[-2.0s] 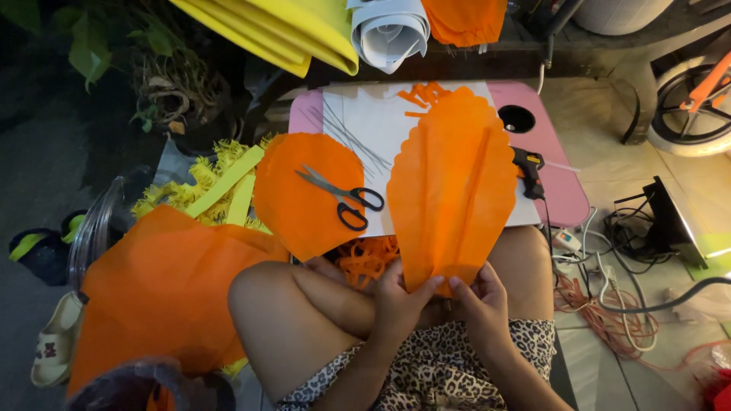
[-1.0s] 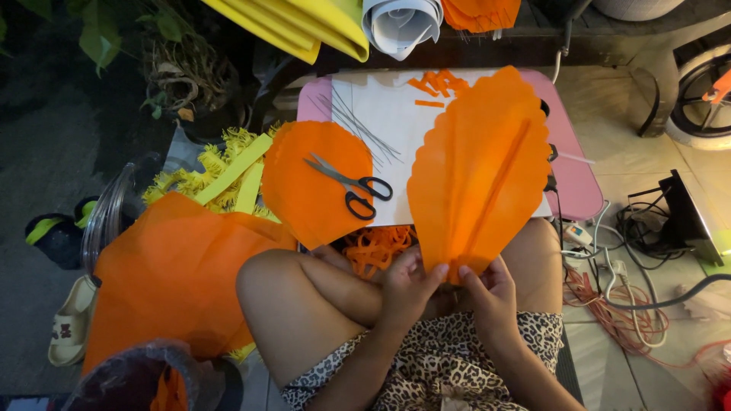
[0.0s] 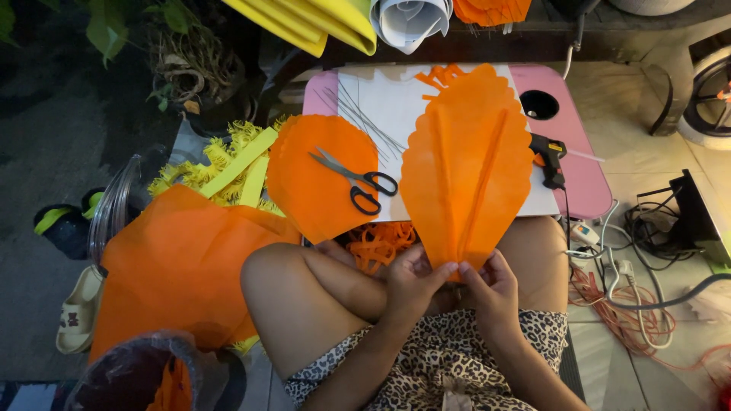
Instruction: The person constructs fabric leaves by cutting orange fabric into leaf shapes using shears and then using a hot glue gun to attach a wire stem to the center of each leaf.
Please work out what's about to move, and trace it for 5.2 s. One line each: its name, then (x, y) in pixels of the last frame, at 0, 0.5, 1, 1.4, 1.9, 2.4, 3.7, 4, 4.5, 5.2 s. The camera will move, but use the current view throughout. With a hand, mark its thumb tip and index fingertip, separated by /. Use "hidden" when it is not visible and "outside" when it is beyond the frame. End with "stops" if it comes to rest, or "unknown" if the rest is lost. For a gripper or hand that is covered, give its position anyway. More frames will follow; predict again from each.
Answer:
ribbed orange fabric leaf: (466, 169) (446, 167) (418, 178) (415, 183) (451, 166) (466, 173) (417, 189) (426, 189) stops
left hand: (455, 263)/(448, 244) (450, 260)/(441, 246) (417, 216)/(396, 197) (390, 178)/(376, 161) (438, 228)/(426, 216) (451, 260)/(439, 254) (438, 261)/(428, 248) (435, 262)/(428, 260) (441, 260)/(431, 258) (443, 261)/(424, 258)
right hand: (464, 264)/(466, 254) (456, 267)/(457, 259) (446, 274)/(444, 259) (444, 278)/(442, 265) (452, 267)/(454, 253) (471, 268)/(474, 254) (451, 263)/(450, 258) (452, 265)/(454, 256) (454, 260)/(456, 246) (458, 261)/(460, 244)

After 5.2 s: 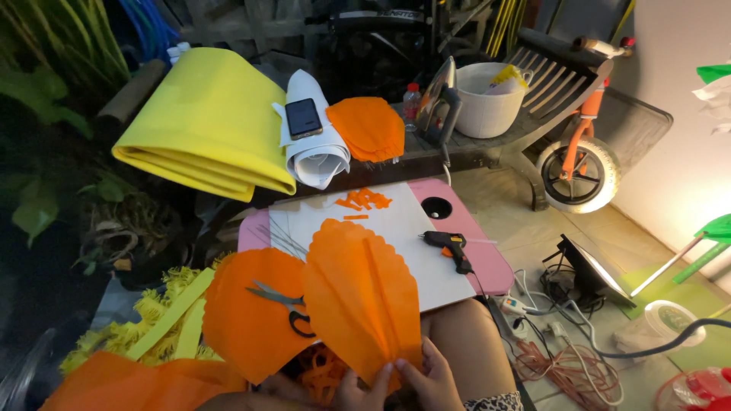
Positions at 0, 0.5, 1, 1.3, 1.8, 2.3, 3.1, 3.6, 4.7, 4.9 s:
ribbed orange fabric leaf: (362, 299) (370, 244) (371, 244) (374, 245) (399, 234) (383, 241) (385, 246) (396, 233) (390, 248) (384, 248)
left hand: (390, 363)/(373, 365) (387, 325)/(372, 314) (392, 326)/(384, 323) (393, 328)/(386, 325) (403, 335)/(400, 342) (401, 333)/(389, 344) (396, 336)/(385, 320) (379, 330)/(371, 336) (398, 345)/(393, 332) (393, 342)/(385, 330)
right hand: (399, 359)/(398, 342) (397, 333)/(396, 315) (401, 333)/(404, 325) (400, 333)/(401, 323) (411, 325)/(411, 315) (407, 330)/(404, 317) (405, 336)/(404, 327) (407, 327)/(413, 313) (407, 335)/(409, 329) (405, 337)/(406, 326)

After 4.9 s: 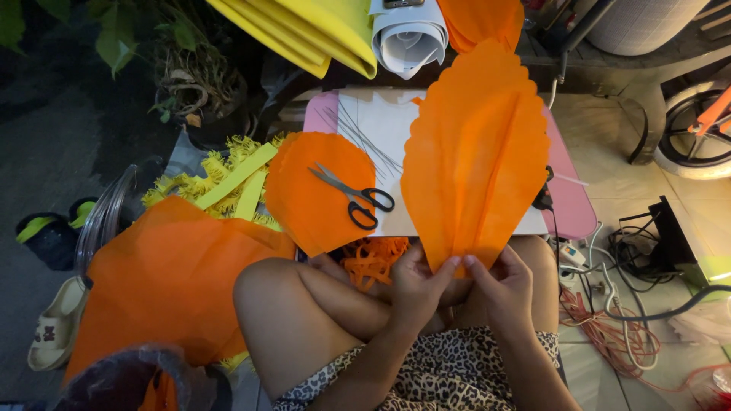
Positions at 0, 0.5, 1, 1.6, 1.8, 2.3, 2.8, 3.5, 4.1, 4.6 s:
ribbed orange fabric leaf: (474, 156) (488, 157) (477, 163) (479, 165) (490, 159) (495, 166) (488, 161) (474, 164) (447, 165) (430, 179)
left hand: (458, 258)/(450, 245) (457, 255)/(447, 241) (461, 259)/(456, 245) (457, 255)/(452, 249) (456, 257)/(439, 276) (455, 258)/(449, 243) (459, 258)/(454, 257) (466, 249)/(452, 264) (451, 254)/(441, 253) (441, 247)/(431, 266)
right hand: (469, 257)/(472, 246) (472, 256)/(479, 247) (467, 257)/(470, 245) (461, 256)/(465, 244) (466, 254)/(469, 247) (465, 253)/(470, 243) (464, 255)/(469, 249) (457, 252)/(461, 242) (440, 266)/(449, 248) (445, 273)/(449, 259)

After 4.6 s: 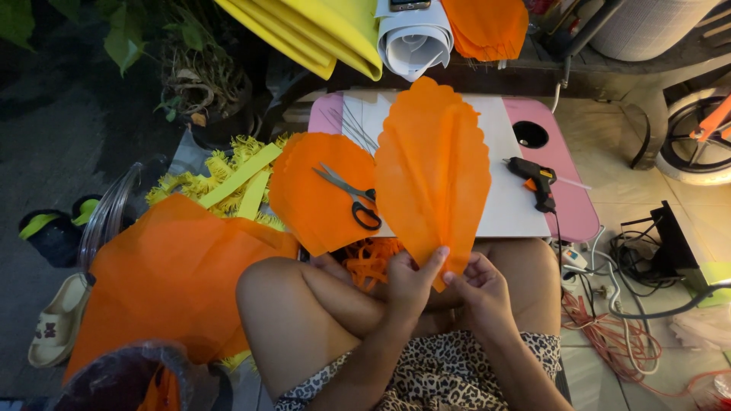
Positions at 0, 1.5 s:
ribbed orange fabric leaf: (433, 180) (412, 270)
left hand: (443, 248)/(433, 267) (329, 216)/(336, 216)
right hand: (446, 274)/(451, 260) (485, 303)/(488, 304)

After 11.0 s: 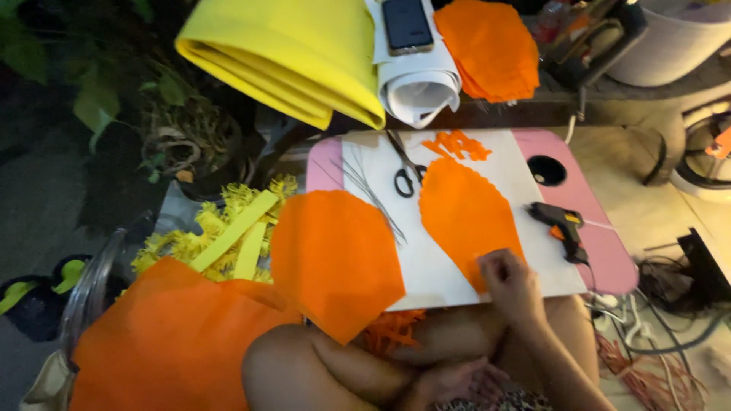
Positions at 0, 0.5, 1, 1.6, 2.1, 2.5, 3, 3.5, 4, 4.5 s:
flat orange fabric leaf: (468, 219) (464, 214) (457, 210) (442, 215) stops
thin wire stem: hidden (448, 209) (439, 207) (439, 253) (438, 247) stops
right hand: (479, 260)/(485, 263) (466, 240)/(471, 245) (456, 235)/(462, 242) (458, 287)/(456, 288) (477, 300)/(474, 297) (485, 299)/(480, 298) (487, 306)/(484, 306) (488, 305)/(485, 302) (487, 309)/(483, 308) (485, 312)/(482, 311)

